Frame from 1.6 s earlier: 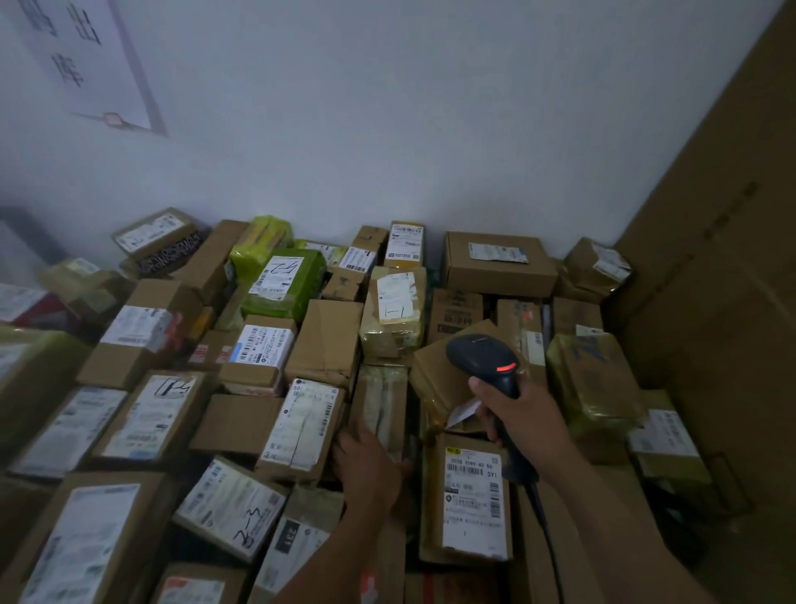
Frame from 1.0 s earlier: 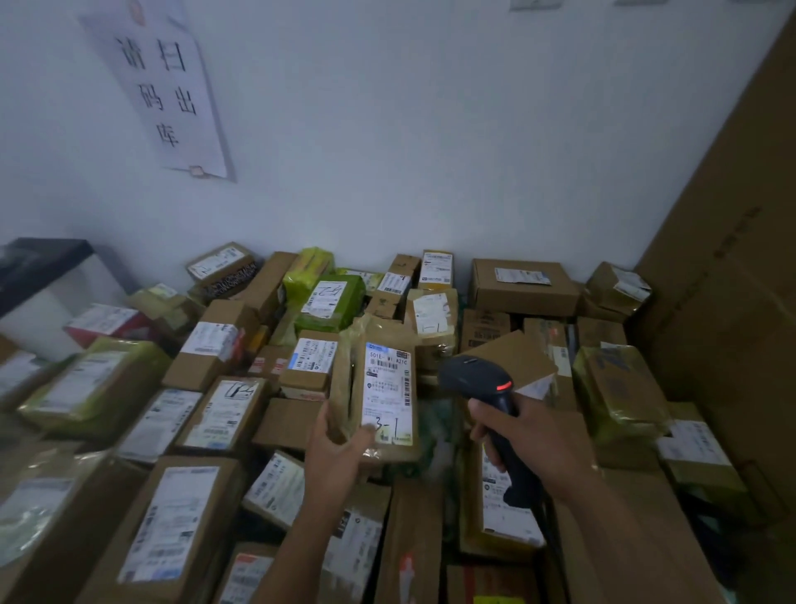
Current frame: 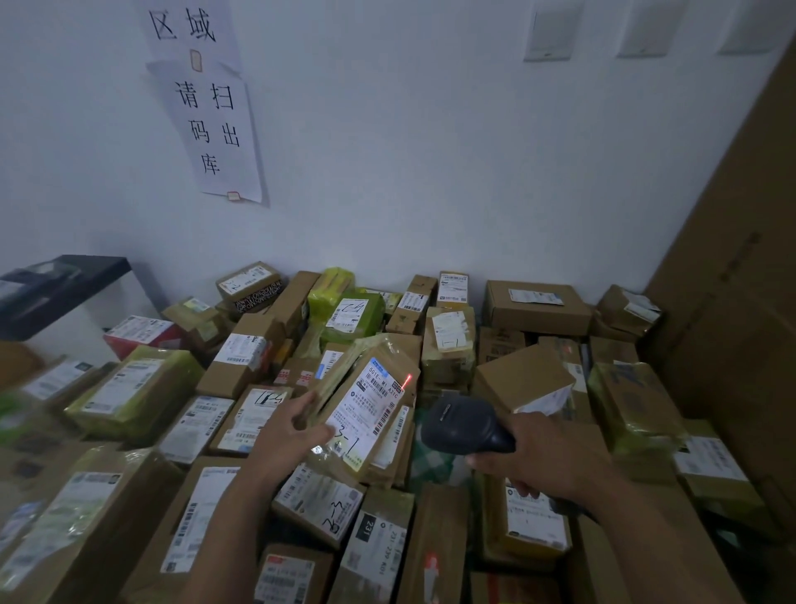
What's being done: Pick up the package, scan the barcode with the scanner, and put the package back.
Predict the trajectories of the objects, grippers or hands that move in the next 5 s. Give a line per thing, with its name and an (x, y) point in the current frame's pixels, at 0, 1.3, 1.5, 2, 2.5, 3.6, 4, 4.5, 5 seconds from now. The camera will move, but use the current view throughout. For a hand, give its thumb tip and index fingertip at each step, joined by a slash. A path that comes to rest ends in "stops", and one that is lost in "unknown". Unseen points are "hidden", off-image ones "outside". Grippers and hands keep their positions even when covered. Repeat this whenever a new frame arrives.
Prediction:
black barcode scanner: (468, 427) (539, 409) (541, 409) (594, 393) (586, 391) (525, 326) (523, 335) (538, 321) (556, 339)
taped parcel marked 3-1: (362, 403) (452, 402) (447, 434) (443, 432) (443, 432) hidden hidden hidden hidden
plain brown box with side label: (525, 381) (525, 381) (525, 381) (533, 384) (478, 384) (442, 450) stops
taped parcel marked 1-1: (449, 340) (449, 340) (449, 340) (449, 340) (449, 340) (452, 328) (457, 328) (465, 307) (480, 313)
left hand: (332, 427)/(316, 390) (476, 459)/(434, 415) (474, 479)/(431, 448) (528, 412)/(489, 364) (490, 419)/(446, 372) (474, 351)/(430, 335) (486, 354)/(420, 336) (492, 352)/(423, 317) (475, 356)/(444, 327)
right hand: (466, 459)/(471, 442) (527, 427)/(541, 446) (531, 426)/(546, 453) (576, 404)/(586, 434) (565, 399)/(570, 430) (511, 332)/(516, 352) (512, 339)/(516, 360) (528, 323)/(516, 331) (550, 339)/(526, 343)

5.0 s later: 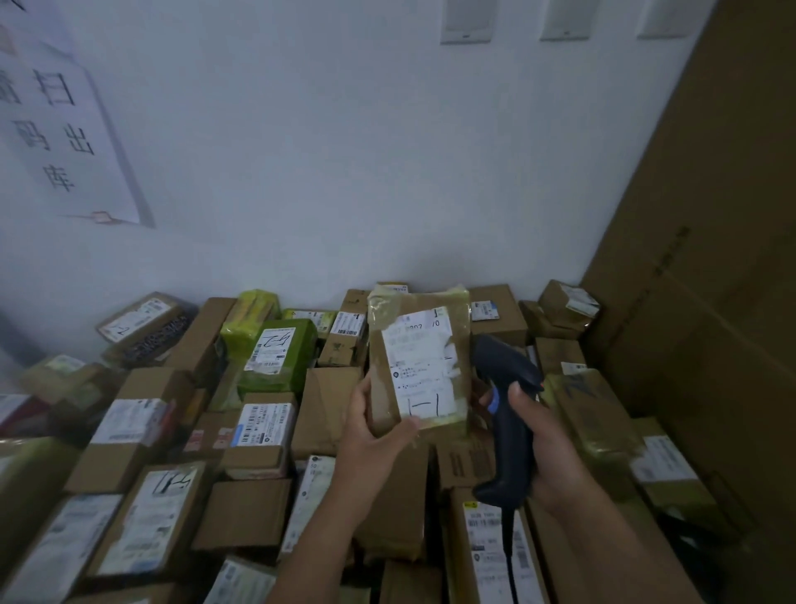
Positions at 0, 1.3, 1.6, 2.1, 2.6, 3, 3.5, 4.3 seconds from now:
black barcode scanner: (510, 386) (472, 414) (498, 389) (566, 329) (509, 340) (471, 346) (474, 343) (461, 369)
taped parcel marked 1-1: (419, 361) (340, 403) (367, 386) (477, 344) stops
flat brown box with small label: hidden (402, 386) (402, 386) (402, 386) (402, 386) (396, 381) (403, 384) (380, 345)
left hand: (419, 420)/(379, 377) (361, 448)/(293, 416) (375, 430)/(330, 406) (464, 367)/(436, 362) (453, 365)/(449, 369) (418, 401)/(369, 377) (418, 409)/(362, 375) (354, 346)/(349, 341)
right hand: (504, 390)/(476, 390) (462, 430)/(468, 462) (481, 400)/(487, 428) (548, 333)/(547, 362) (494, 346)/(496, 364) (458, 356)/(466, 377) (462, 349)/(467, 372) (452, 389)/(462, 394)

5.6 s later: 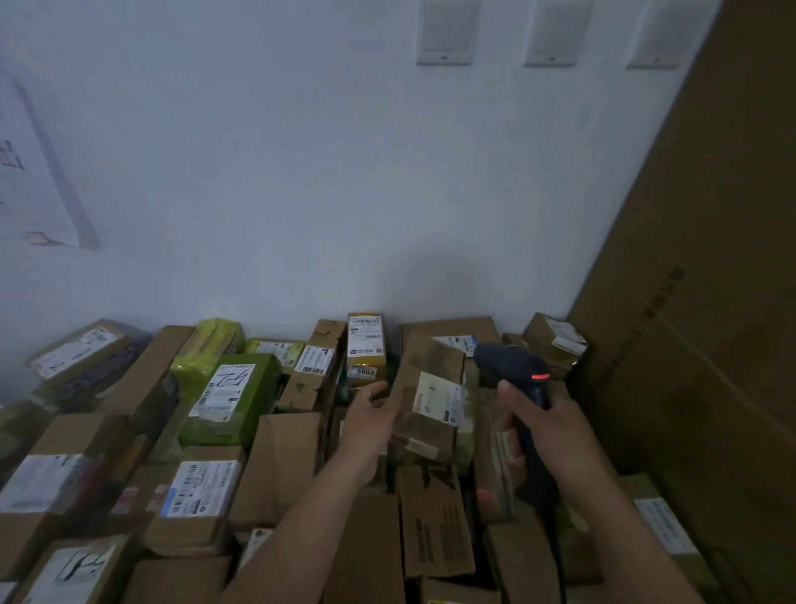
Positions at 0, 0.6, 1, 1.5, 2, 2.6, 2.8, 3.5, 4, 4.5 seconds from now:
black barcode scanner: (519, 375) (438, 375) (435, 376) (438, 376) (444, 378) (438, 430) (444, 444) (446, 440) (457, 352) (438, 374)
small taped box with wide barcode label: (348, 442) (348, 442) (365, 437) (363, 431) (362, 399) (330, 384) (328, 393) (336, 401) (358, 411) (371, 426)
left hand: (400, 389)/(387, 378) (376, 427)/(367, 407) (375, 435)/(372, 404) (365, 427)/(366, 389) (350, 405)/(349, 379) (304, 409)/(294, 393) (304, 418)/(291, 398) (311, 423)/(295, 399) (346, 392)/(329, 373) (360, 397)/(361, 386)
right hand: (498, 384)/(505, 419) (424, 386)/(434, 409) (422, 384)/(432, 409) (424, 381)/(433, 410) (430, 384)/(437, 411) (421, 446)/(430, 475) (432, 462)/(445, 499) (433, 461)/(443, 492) (442, 361)/(443, 385) (427, 380)/(432, 400)

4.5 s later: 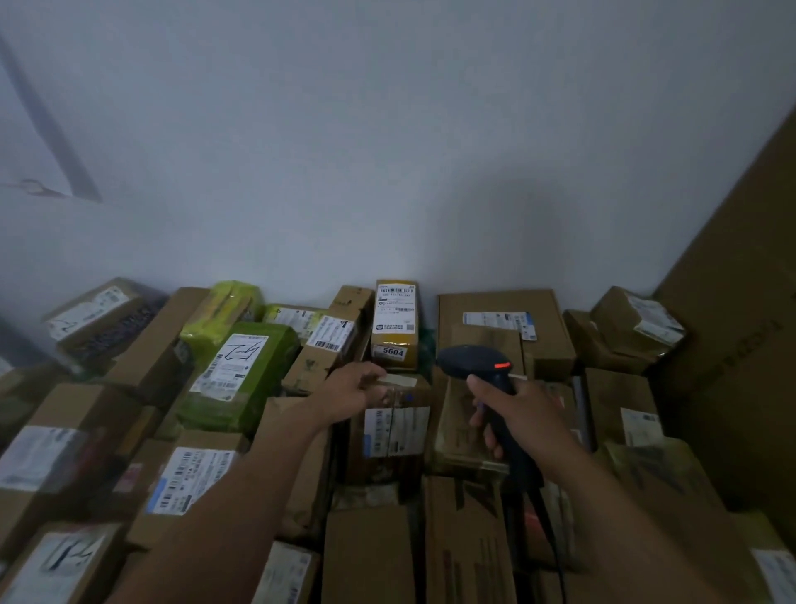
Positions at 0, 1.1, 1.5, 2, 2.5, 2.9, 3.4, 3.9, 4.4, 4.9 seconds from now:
black barcode scanner: (483, 371) (559, 386) (522, 393) (523, 401) (540, 404) (532, 395) (451, 374) (479, 316) (495, 334) (514, 321)
taped parcel marked 1-1: hidden (499, 433) (499, 433) (499, 433) (499, 433) (472, 400) (387, 411) (395, 434) stops
flat brown box with small label: (470, 405) (488, 401) (444, 387) (391, 434) (382, 432) (382, 432) hidden hidden hidden hidden
small taped box with wide barcode label: (392, 428) (391, 485) (391, 485) hidden hidden hidden hidden hidden hidden hidden
box with yellow tape and white label: (396, 320) (396, 320) (396, 320) (396, 320) (396, 320) (396, 320) (396, 320) (396, 320) (398, 309) (439, 304)
left hand: (384, 386)/(386, 371) (453, 399)/(453, 393) (424, 409)/(408, 378) (378, 450)/(369, 407) (440, 421)/(438, 419) (459, 426)/(436, 410) (379, 429)/(351, 405) (384, 372)/(370, 350) (425, 342)/(367, 326) (447, 372)/(376, 315)
right hand: (467, 378)/(473, 404) (536, 381)/(532, 405) (502, 398)/(501, 414) (501, 409)/(506, 426) (519, 407)/(521, 408) (509, 403)/(507, 410) (430, 383)/(430, 401) (463, 322)/(467, 341) (480, 344)/(480, 366) (500, 332)/(481, 328)

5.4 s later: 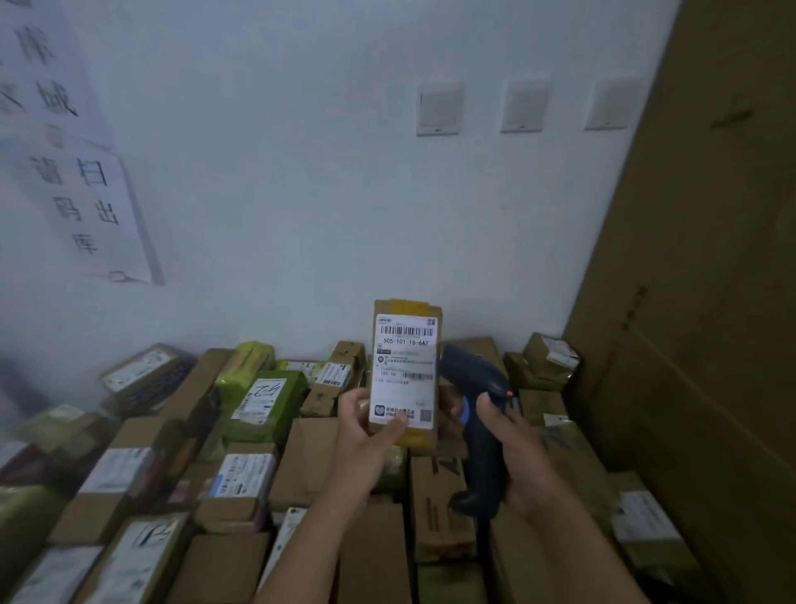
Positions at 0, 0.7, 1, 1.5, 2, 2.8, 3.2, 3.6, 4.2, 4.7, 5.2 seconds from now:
black barcode scanner: (480, 390) (472, 447) (457, 449) (489, 428) (503, 345) (450, 353) (452, 357) (453, 357) (455, 329) (445, 352) (438, 354)
box with yellow tape and white label: (405, 372) (339, 427) (338, 430) (380, 430) (431, 409) (438, 423) stops
tape-wrapped box labeled 231: hidden hidden hidden (384, 365) (384, 365) (384, 365) (387, 367) (386, 366) (374, 315) (365, 346) (360, 345)
left hand: (405, 419)/(377, 393) (349, 478)/(318, 445) (348, 483)/(319, 452) (385, 474)/(356, 458) (430, 424)/(417, 422) (397, 369)/(395, 361) (405, 384)/(375, 362) (396, 380)/(358, 360) (364, 323)/(356, 312) (350, 341)/(348, 324) (341, 337)/(343, 323)
right hand: (471, 403)/(458, 394) (459, 462)/(462, 478) (445, 465)/(454, 494) (474, 441)/(482, 473) (488, 353)/(495, 376) (440, 356)/(443, 377) (444, 356)/(444, 378) (444, 356)/(444, 377) (446, 337)/(453, 360) (438, 372)/(446, 368) (432, 372)/(438, 362)

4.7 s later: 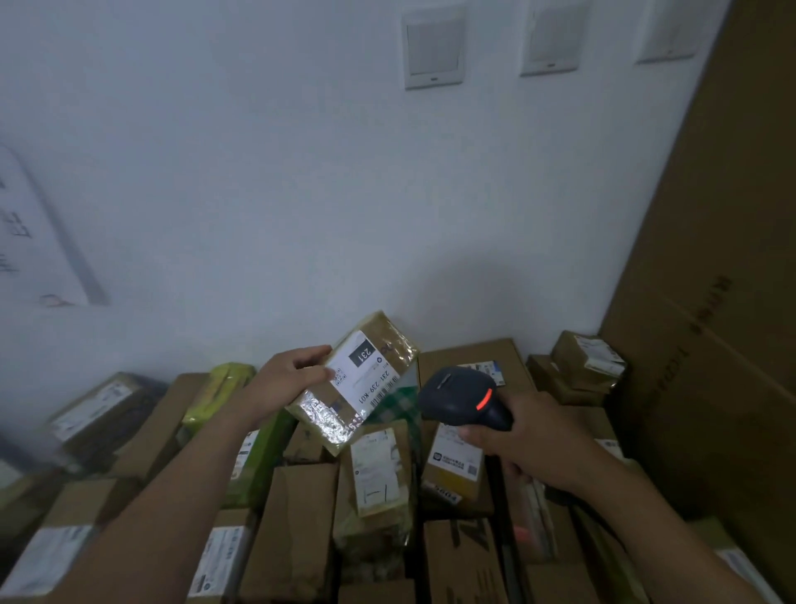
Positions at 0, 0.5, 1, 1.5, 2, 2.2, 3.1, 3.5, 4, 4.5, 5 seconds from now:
black barcode scanner: (464, 399) (454, 404) (473, 369) (475, 384) (473, 393) (470, 393) (508, 391) (510, 384) (474, 394) (453, 392) (427, 388)
box with yellow tape and white label: (453, 461) (453, 461) (453, 461) (453, 461) (453, 461) (453, 461) (463, 445) (451, 423) (395, 365) (393, 382) (393, 382)
tape-wrapped box labeled 231: (354, 380) (347, 379) (365, 354) (390, 362) (386, 372) (385, 374) (398, 392) stops
long narrow box with leaf logo: (305, 448) (305, 448) (305, 448) (305, 448) (305, 448) (305, 448) (305, 448) (305, 448) (305, 448) (336, 396) (307, 359)
left hand: (333, 375)/(331, 349) (322, 371)/(324, 347) (364, 365)/(336, 338) (405, 380)/(370, 360) (402, 395)/(363, 371) (400, 398)/(364, 376) (487, 445)/(450, 407) (460, 409)/(431, 380) (410, 366)/(381, 355) (339, 423)/(296, 423) (319, 413)/(289, 410)
right hand: (455, 430)/(466, 422) (447, 434)/(454, 415) (462, 385)/(475, 409) (462, 392)/(468, 417) (460, 400)/(465, 421) (458, 400)/(463, 422) (493, 395)/(495, 421) (496, 390)/(498, 414) (461, 400)/(465, 420) (442, 401)/(447, 422) (414, 399)/(420, 429)

